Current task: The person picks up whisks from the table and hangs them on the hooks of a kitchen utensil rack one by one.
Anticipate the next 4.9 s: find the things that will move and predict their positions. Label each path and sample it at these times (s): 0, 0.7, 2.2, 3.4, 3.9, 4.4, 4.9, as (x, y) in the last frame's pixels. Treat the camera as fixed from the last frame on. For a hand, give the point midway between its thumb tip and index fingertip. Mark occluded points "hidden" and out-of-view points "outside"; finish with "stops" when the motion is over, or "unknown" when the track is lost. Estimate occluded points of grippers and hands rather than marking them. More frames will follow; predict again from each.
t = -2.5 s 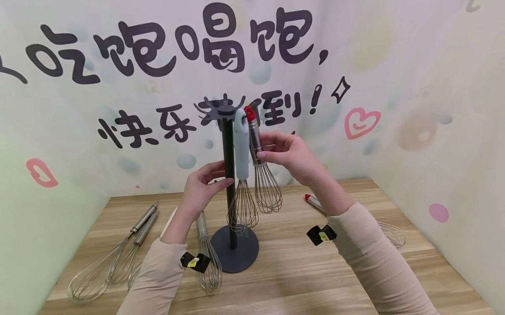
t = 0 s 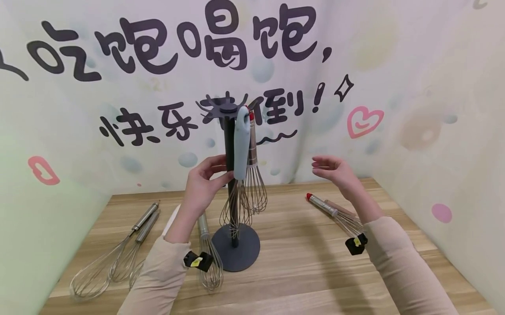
right hand: (311, 164) (328, 176) (331, 206) (332, 210) (332, 212) stops

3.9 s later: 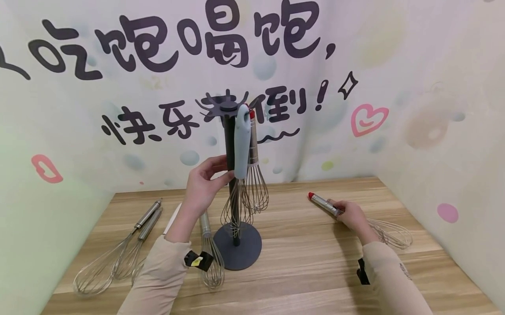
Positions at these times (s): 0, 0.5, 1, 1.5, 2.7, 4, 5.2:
steel whisk with red cap: (335, 212) (335, 211) (334, 213) (335, 210) (327, 183) (302, 169) (298, 165)
right hand: (335, 212) (332, 212) (332, 213) (333, 211) (322, 177) (298, 164) (294, 160)

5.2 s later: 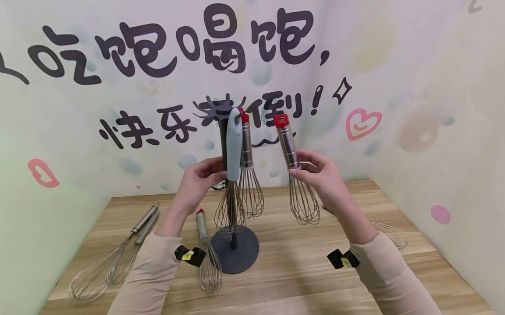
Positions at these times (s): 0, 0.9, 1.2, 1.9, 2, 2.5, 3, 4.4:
steel whisk with red cap: (294, 167) (288, 166) (288, 166) (285, 161) (283, 160) (281, 153) (277, 152) (275, 145)
left hand: (225, 166) (222, 153) (225, 154) (225, 155) (225, 155) (224, 155) (221, 150) (220, 147)
right hand: (291, 163) (285, 161) (285, 161) (281, 156) (280, 155) (276, 149) (273, 147) (270, 140)

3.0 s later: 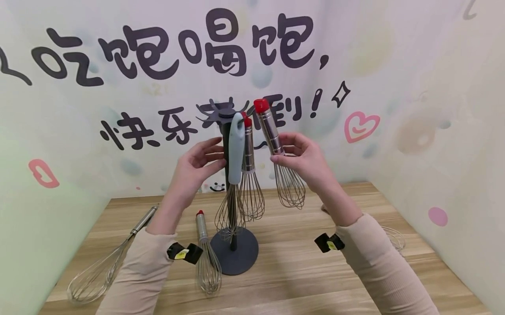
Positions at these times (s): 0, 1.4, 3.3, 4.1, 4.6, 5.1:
steel whisk with red cap: (278, 153) (275, 147) (282, 140) (284, 140) (275, 148) (268, 153)
right hand: (274, 149) (270, 142) (276, 134) (275, 136) (267, 142) (261, 147)

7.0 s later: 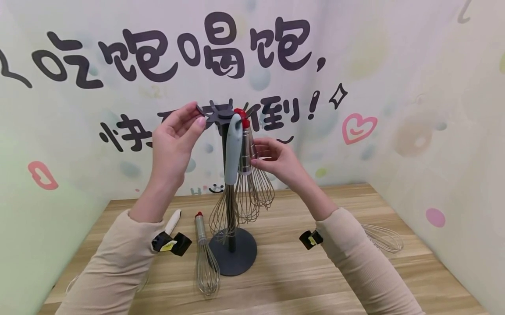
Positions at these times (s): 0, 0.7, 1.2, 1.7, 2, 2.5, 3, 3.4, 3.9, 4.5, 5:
wooden-handled whisk: (380, 238) (380, 238) (380, 238) (380, 238) (380, 238) (380, 238) (380, 238) (380, 238) (350, 224) stops
right hand: (250, 152) (266, 147) (299, 148) (317, 160) (323, 171) (335, 190) (341, 203) (345, 210) (344, 214) (344, 218) (343, 220)

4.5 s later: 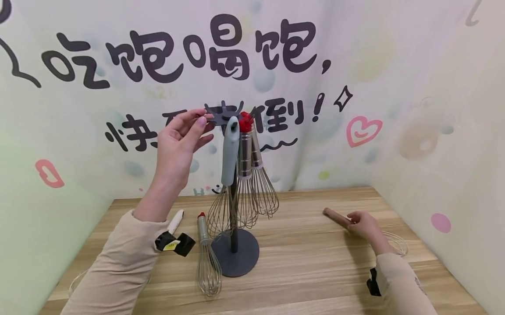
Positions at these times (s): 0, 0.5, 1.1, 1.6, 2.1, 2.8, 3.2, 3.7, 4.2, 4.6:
wooden-handled whisk: (353, 227) (352, 226) (352, 228) (352, 221) (343, 211) (332, 200) (324, 191) (316, 183) (311, 176) (309, 175)
right hand: (348, 221) (347, 223) (347, 224) (345, 218) (335, 208) (322, 195) (316, 184) (308, 178) (302, 172) (300, 169)

